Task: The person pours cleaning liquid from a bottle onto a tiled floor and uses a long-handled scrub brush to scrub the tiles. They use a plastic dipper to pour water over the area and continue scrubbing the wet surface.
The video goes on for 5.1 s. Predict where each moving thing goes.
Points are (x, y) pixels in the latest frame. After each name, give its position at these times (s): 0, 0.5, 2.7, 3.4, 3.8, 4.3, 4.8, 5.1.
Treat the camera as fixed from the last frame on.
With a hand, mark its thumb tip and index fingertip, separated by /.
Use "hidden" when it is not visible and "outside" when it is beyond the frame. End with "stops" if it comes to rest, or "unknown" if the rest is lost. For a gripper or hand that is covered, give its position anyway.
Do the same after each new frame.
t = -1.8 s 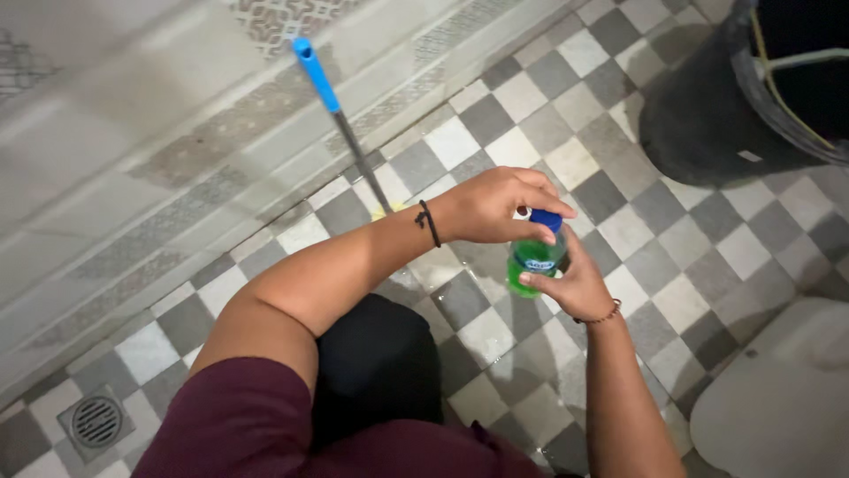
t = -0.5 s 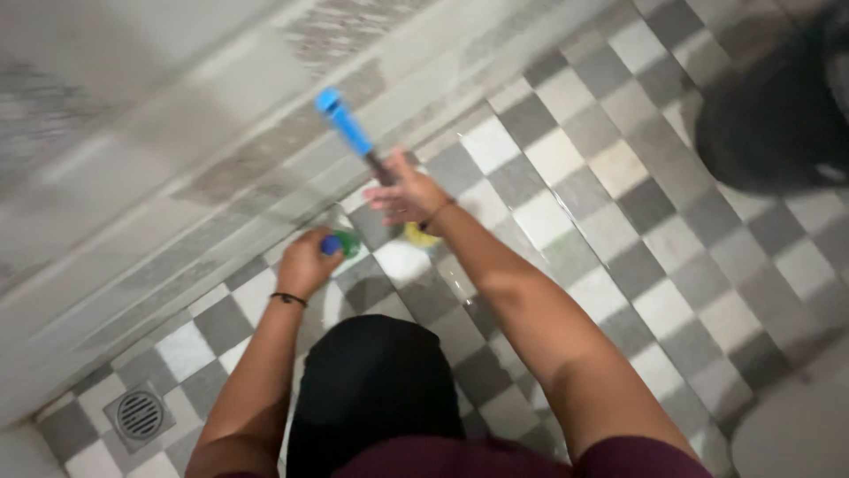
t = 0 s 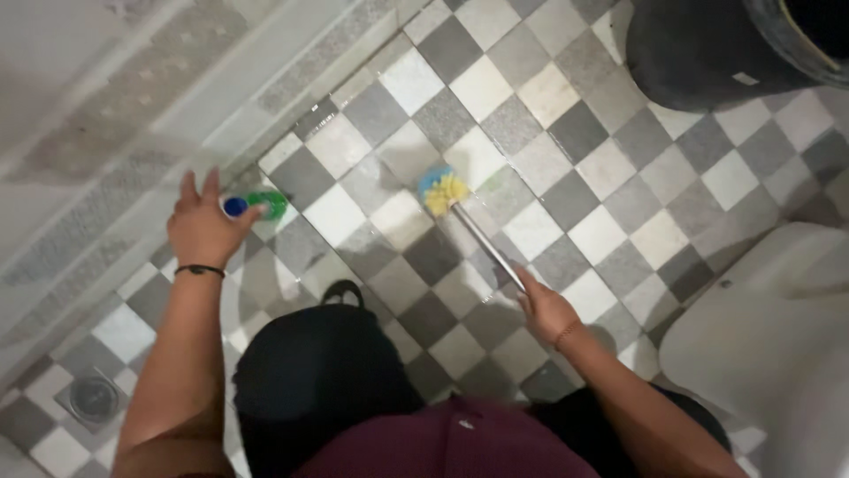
green cleaner bottle with blue cap: (257, 206) (306, 189) (306, 189) (306, 189) (306, 189) (306, 189) hidden hidden
long-handled scrub brush with yellow and blue bristles: (496, 255) (534, 230) (638, 237) (602, 245) (618, 256) (564, 322) (557, 285) (495, 262)
left hand: (266, 211)/(222, 173) (479, 309)/(473, 232) (404, 282)/(390, 228) (404, 281)/(393, 227) (389, 278)/(386, 222) (288, 210)/(278, 170) (233, 233)/(220, 188) (243, 190)/(226, 141)
right hand: (520, 296)/(513, 264) (552, 235)/(547, 236) (583, 245)/(592, 246) (552, 248)/(557, 250) (538, 253)/(546, 257) (534, 313)/(533, 325) (544, 290)/(543, 301) (500, 284)/(506, 285)

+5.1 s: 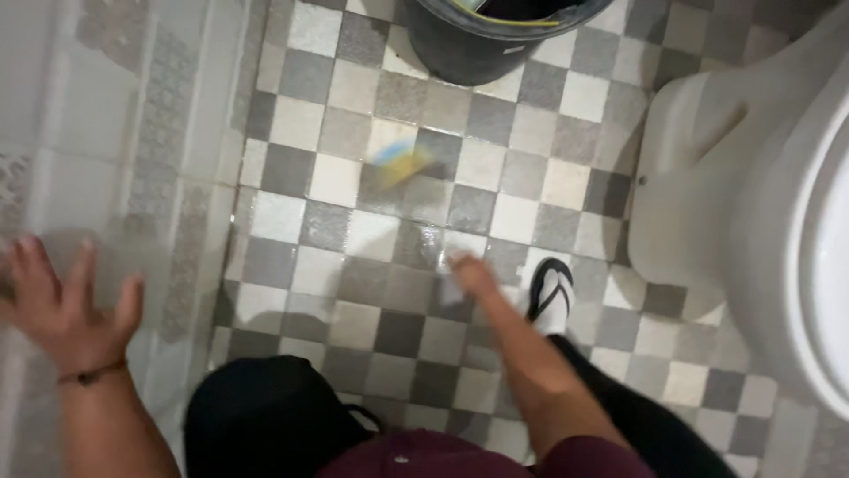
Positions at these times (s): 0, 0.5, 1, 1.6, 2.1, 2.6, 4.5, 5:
long-handled scrub brush with yellow and blue bristles: (438, 239) (454, 250) (456, 241) (391, 247) (414, 255) (414, 248) (526, 236) (459, 206)
left hand: (149, 280)/(106, 242) (405, 195)/(413, 149) (326, 286)/(315, 259) (329, 295)/(319, 265) (324, 282)/(311, 252) (317, 280)/(304, 249) (307, 286)/(295, 254) (303, 281)/(292, 248)
right hand: (459, 254)/(467, 252) (453, 253)/(464, 264) (447, 255)/(454, 262) (422, 254)/(431, 256) (419, 274)/(426, 271) (414, 270)/(424, 266) (502, 237)/(497, 262) (448, 214)/(461, 228)

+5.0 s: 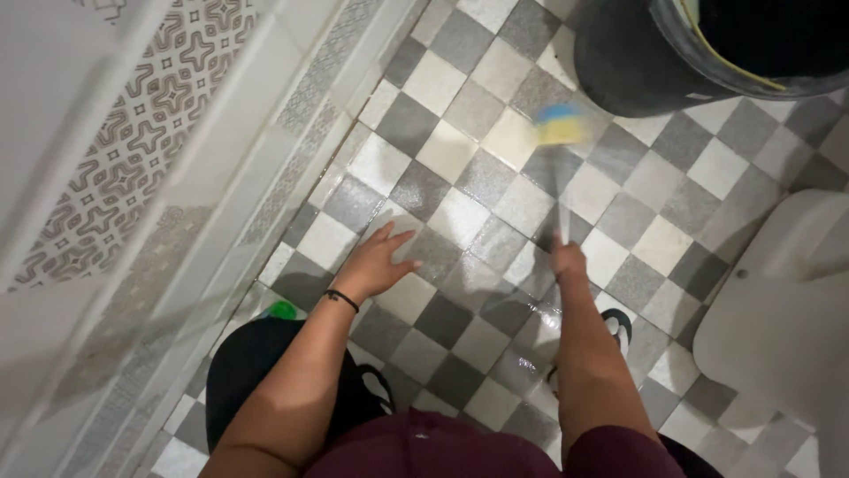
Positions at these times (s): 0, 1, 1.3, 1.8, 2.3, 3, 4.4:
long-handled scrub brush with yellow and blue bristles: (564, 226) (430, 236) (423, 255) (432, 240) (426, 242) (408, 243) (428, 328)
pale green plastic dipper: (688, 19) (688, 19) outside outside outside (280, 233) (267, 340)
left hand: (418, 266)/(412, 231) (443, 241)/(439, 242) (434, 273)/(420, 262) (445, 243)/(425, 234) (447, 216)/(433, 210) (411, 204)/(430, 219) (334, 314)/(328, 317)
right hand: (551, 231)/(558, 248) (665, 7)/(646, 10) outside outside outside (407, 241)/(413, 220) (439, 364)/(447, 357)

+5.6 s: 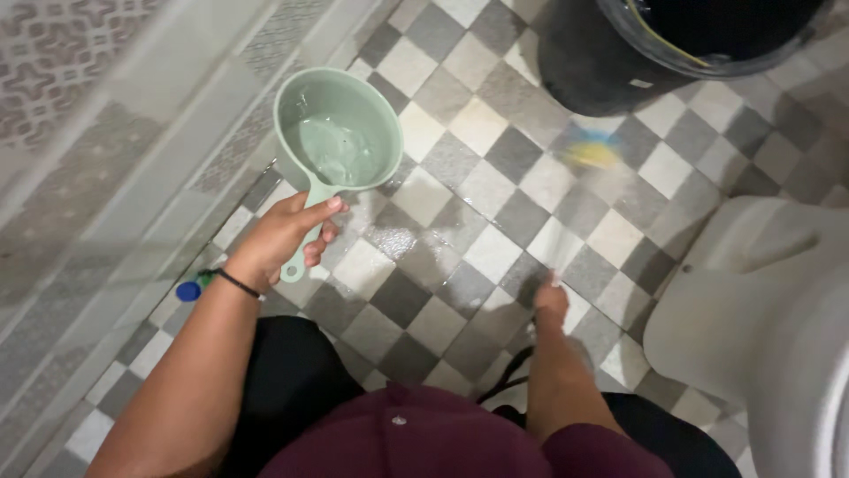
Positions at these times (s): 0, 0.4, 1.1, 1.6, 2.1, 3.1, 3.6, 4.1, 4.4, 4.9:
long-handled scrub brush with yellow and blue bristles: (562, 252) (469, 242) (520, 183) (499, 193) (481, 211) (433, 229) (440, 242) (463, 237) (534, 255) (507, 250)
pale green plastic dipper: (337, 135) (323, 132) (318, 141) (319, 138) (317, 139) (326, 150) (323, 151) (328, 152) stops
right hand: (543, 266)/(543, 286) (490, 265)/(499, 269) (510, 205)/(521, 218) (505, 213)/(511, 229) (501, 233)/(515, 236) (456, 236)/(469, 232) (457, 249)/(470, 256) (469, 255)/(475, 262) (534, 276)/(541, 294) (523, 277)/(531, 286)

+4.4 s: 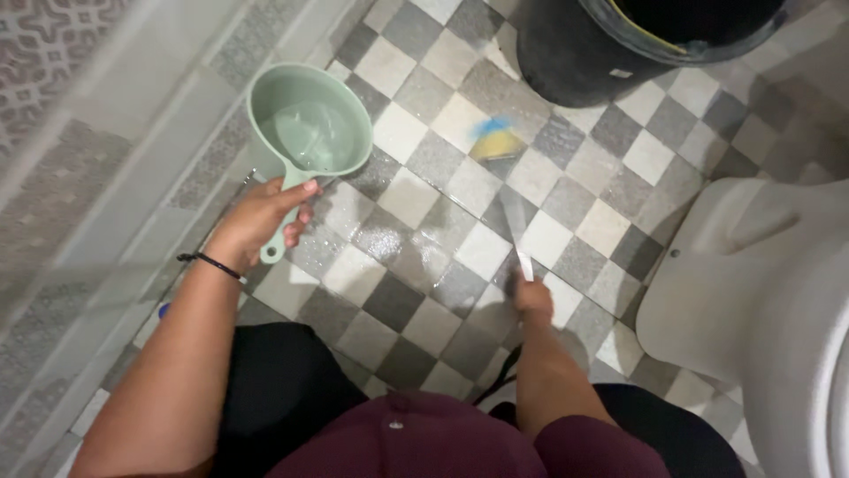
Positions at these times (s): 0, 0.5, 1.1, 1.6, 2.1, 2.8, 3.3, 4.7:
long-handled scrub brush with yellow and blue bristles: (519, 243) (492, 237) (465, 235) (428, 244) (427, 253) (481, 238) (444, 251) (488, 203)
pale green plastic dipper: (309, 126) (314, 129) (316, 136) (302, 128) (304, 121) (286, 128) (288, 130) (279, 119)
left hand: (315, 185)/(314, 195) (319, 189)/(322, 199) (326, 202)/(314, 212) (320, 197)/(317, 200) (317, 185)/(311, 194) (298, 192)/(287, 206) (303, 193)/(295, 205) (293, 180)/(288, 192)
right hand: (517, 263)/(524, 281) (507, 264)/(515, 274) (481, 258)/(491, 266) (450, 267)/(464, 267) (440, 267)/(453, 264) (491, 270)/(502, 281) (468, 273)/(481, 278) (481, 228)/(494, 239)

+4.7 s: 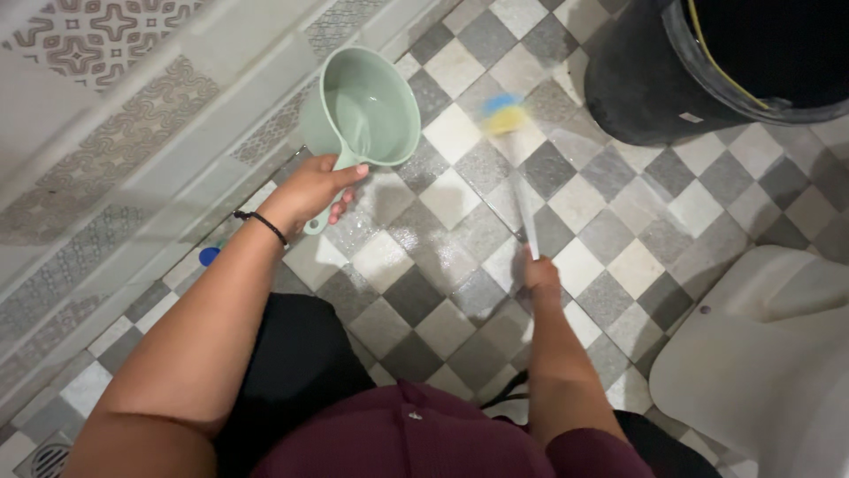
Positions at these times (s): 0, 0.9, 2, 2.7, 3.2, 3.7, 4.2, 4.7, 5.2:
long-handled scrub brush with yellow and blue bristles: (527, 223) (498, 194) (530, 124) (462, 232) (414, 265) (435, 302) (383, 300) (500, 280) (541, 230)
pale green plastic dipper: (363, 112) (361, 98) (403, 71) (383, 94) (310, 127) (290, 136) (319, 128) (288, 102) (290, 118)
left hand: (367, 169)/(357, 181) (366, 158)/(359, 173) (404, 135)/(398, 148) (378, 153)/(371, 165) (295, 184)/(289, 188) (278, 198)/(276, 203) (298, 186)/(300, 191) (270, 162)/(275, 166) (260, 178)/(276, 184)
right hand: (518, 246)/(527, 259) (509, 198)/(524, 198) (530, 157)/(545, 163) (507, 240)/(513, 233) (428, 283)/(442, 272) (409, 325)/(421, 326) (380, 323)/(392, 328) (463, 283)/(468, 296) (505, 240)/(499, 266)

